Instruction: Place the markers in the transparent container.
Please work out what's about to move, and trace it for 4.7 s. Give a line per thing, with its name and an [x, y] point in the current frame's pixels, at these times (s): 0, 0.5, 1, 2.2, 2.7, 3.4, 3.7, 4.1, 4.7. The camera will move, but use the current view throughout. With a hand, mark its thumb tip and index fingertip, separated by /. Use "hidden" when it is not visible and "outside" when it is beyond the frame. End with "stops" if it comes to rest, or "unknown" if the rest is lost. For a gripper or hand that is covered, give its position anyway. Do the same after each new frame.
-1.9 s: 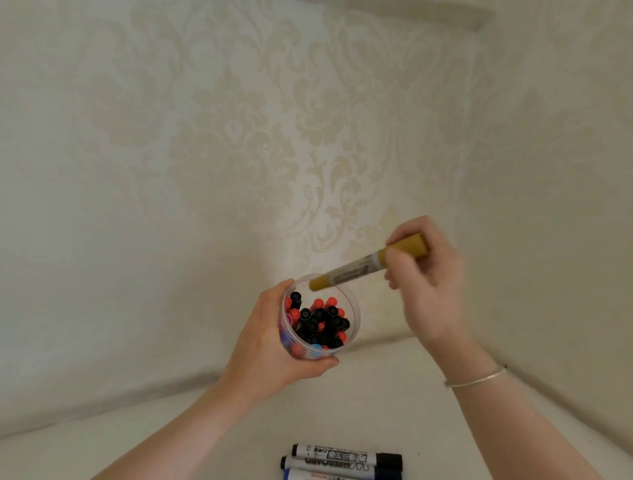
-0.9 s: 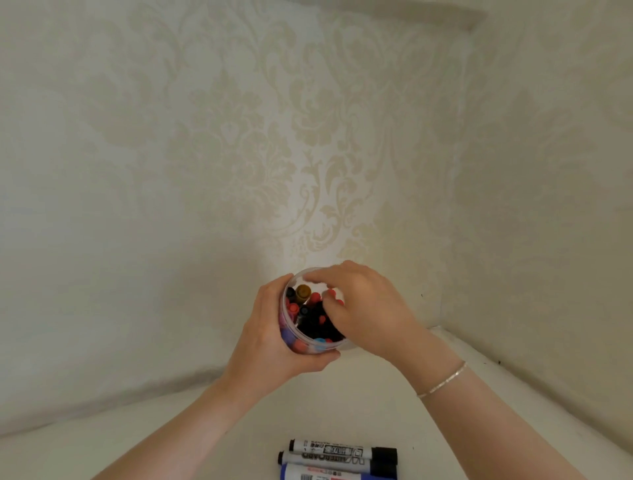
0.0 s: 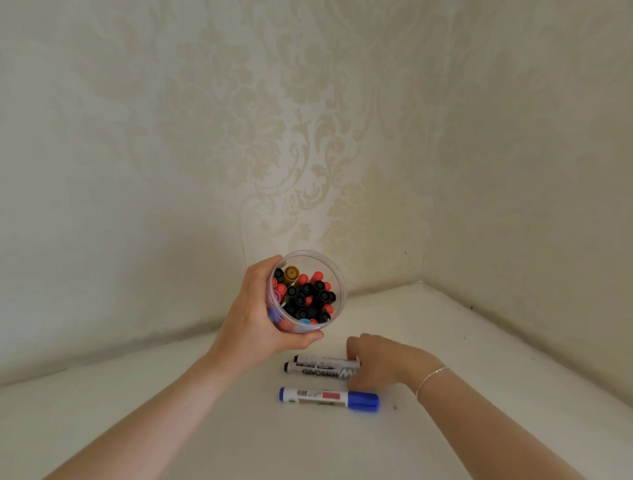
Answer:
transparent container of markers: [306, 292] [297, 300] [292, 295] [288, 284] [286, 282] [291, 277] [288, 274] [287, 271] [292, 275]
gold marker: [291, 274] [282, 281] [277, 278] hidden [269, 264] [272, 258] stops
black-capped white marker: [334, 361] [357, 256] [319, 259] [313, 241] [294, 249] [281, 244] [277, 243] stops
black-capped white marker: [330, 371] [354, 273] [326, 281] [297, 258] [296, 258] [294, 249] [326, 216] [313, 201] [292, 225]
left hand: [321, 340]/[288, 259] [311, 346]/[278, 265] [308, 342]/[273, 264] [306, 324]/[269, 254] [307, 322]/[267, 253] [309, 318]/[268, 249] [308, 314]/[268, 247] [309, 309]/[267, 244] [312, 313]/[272, 240]
right hand: [349, 377]/[350, 360] [381, 297]/[366, 280] [331, 259]/[330, 246] [329, 236]/[325, 231] [309, 223]/[309, 218] [316, 234]/[313, 234] [343, 199]/[364, 188] [338, 183]/[352, 166] [311, 210]/[306, 191]

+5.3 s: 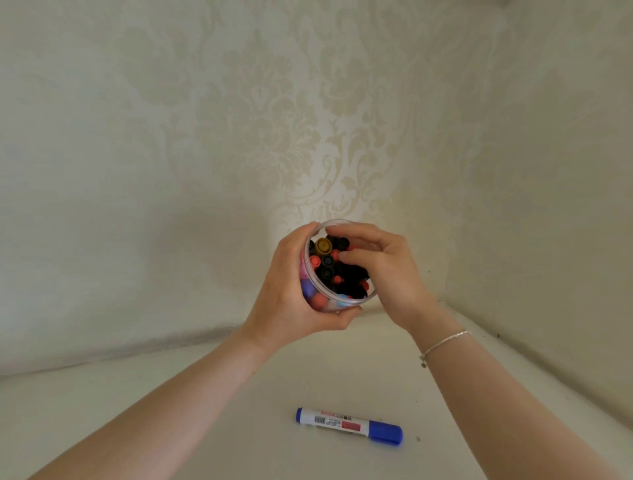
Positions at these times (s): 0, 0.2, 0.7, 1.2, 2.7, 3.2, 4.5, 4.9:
transparent container of markers: [339, 266] [339, 269] [334, 295] [318, 313] [319, 302] [329, 299] [323, 299] [323, 297]
gold marker: [323, 246] [322, 250] [323, 275] [306, 293] [302, 283] [312, 280] [306, 280] [305, 279]
black-capped white marker: [333, 241] [331, 243] [331, 267] [314, 285] hidden hidden hidden hidden
black-capped white marker: [342, 244] [341, 248] [340, 273] [322, 290] hidden hidden hidden hidden
blue-capped white marker: [349, 425] [349, 425] [349, 425] [349, 425] [340, 278] [355, 272] [350, 266] [350, 261]
left hand: [356, 307]/[321, 225] [353, 309]/[317, 227] [349, 345]/[320, 252] [332, 362]/[304, 273] [332, 346]/[304, 265] [341, 344]/[314, 261] [336, 344]/[302, 261] [335, 337]/[298, 259]
right hand: [343, 258]/[327, 237] [355, 236]/[363, 213] [343, 266]/[335, 254] [361, 425]/[352, 405] [359, 271]/[342, 271] [380, 264]/[353, 268] [356, 270]/[349, 283] [358, 272]/[345, 283]

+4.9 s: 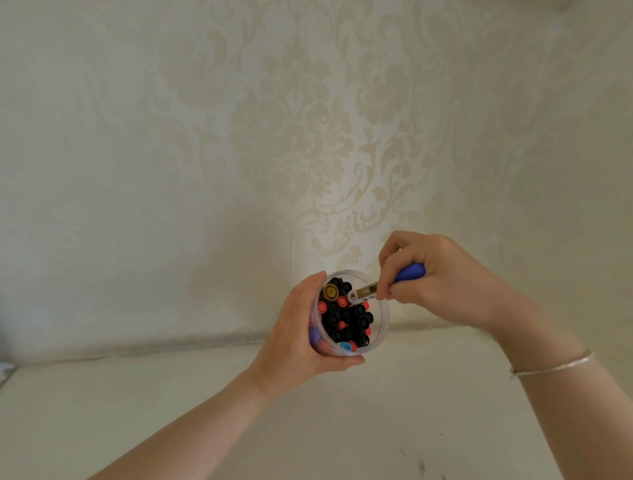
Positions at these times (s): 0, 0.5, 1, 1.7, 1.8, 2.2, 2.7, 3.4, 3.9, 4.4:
transparent container of markers: [349, 314] [352, 296] [388, 328] [389, 330] [388, 327] [389, 324] [389, 317] stops
gold marker: [330, 292] [334, 280] [362, 314] hidden hidden hidden hidden hidden hidden hidden
blue-capped white marker: [388, 283] [392, 245] [436, 281] [436, 286] [426, 291] [407, 283] [396, 290] [384, 288] [371, 289] [378, 291]
left hand: [359, 358]/[325, 271] [381, 335]/[324, 264] [395, 377]/[370, 268] [381, 373]/[381, 290] [379, 369]/[377, 295] [384, 362]/[388, 307] [388, 349]/[371, 290] [385, 352]/[372, 289] [385, 351]/[373, 289] [388, 350]/[387, 280]
right hand: [390, 291]/[377, 303] [369, 236]/[362, 249] [409, 273]/[397, 282] [405, 276]/[402, 282] [399, 283]/[395, 282] [383, 290]/[391, 281] [385, 296]/[373, 286] [386, 275]/[386, 274] [385, 292]/[382, 295] [402, 305]/[375, 278]

